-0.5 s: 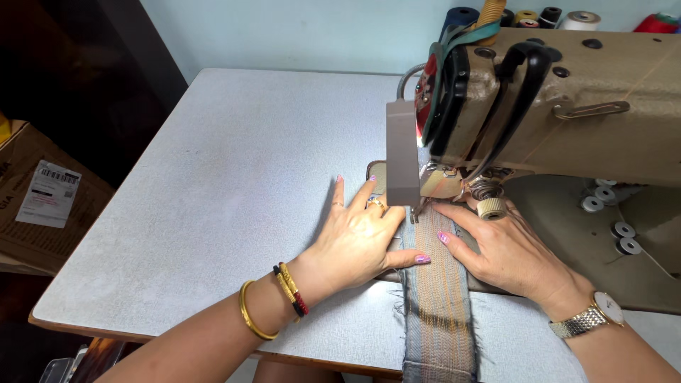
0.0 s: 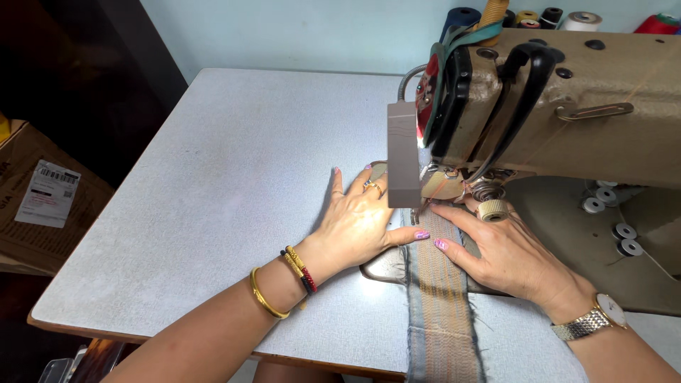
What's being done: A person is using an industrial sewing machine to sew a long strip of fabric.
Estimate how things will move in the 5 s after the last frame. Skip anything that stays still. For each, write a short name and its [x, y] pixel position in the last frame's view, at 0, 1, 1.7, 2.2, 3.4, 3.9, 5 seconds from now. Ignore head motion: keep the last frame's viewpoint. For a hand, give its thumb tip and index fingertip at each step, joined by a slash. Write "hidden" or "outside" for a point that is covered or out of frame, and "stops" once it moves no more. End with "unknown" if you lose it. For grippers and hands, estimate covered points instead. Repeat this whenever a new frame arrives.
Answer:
long stitched denim strip: [441, 285] [444, 280] [435, 272] [434, 267] [436, 248] [434, 238] [430, 225]
left hand: [423, 236]/[411, 174] [423, 245]/[409, 172] [419, 257]/[411, 195] [419, 259]/[411, 196] [422, 267]/[416, 190] [421, 255]/[415, 191] [424, 254]/[415, 194]

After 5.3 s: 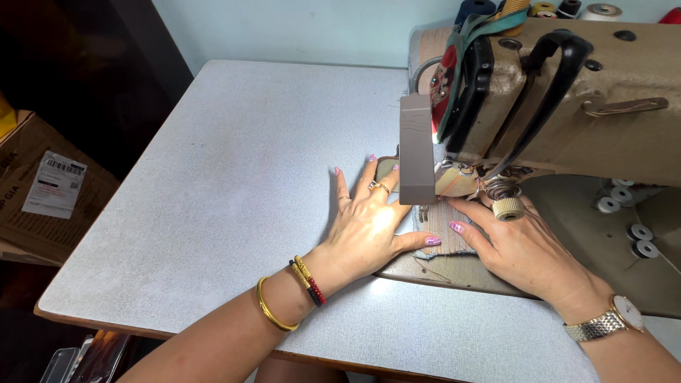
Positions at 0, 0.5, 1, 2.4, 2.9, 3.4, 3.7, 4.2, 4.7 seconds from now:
long stitched denim strip: [438, 220] [435, 216] [428, 50] [365, 295] [406, 294] [413, 307] [413, 293] stops
left hand: [434, 243]/[429, 186] [439, 251]/[435, 182] [437, 152]/[438, 116] [371, 331]/[393, 265] [435, 357]/[418, 276] [444, 346]/[424, 262] [444, 332]/[405, 239] [438, 303]/[400, 219] [438, 273]/[404, 195]
right hand: [461, 227]/[448, 199] [453, 231]/[445, 200] [459, 223]/[445, 200] [468, 221]/[460, 216] stops

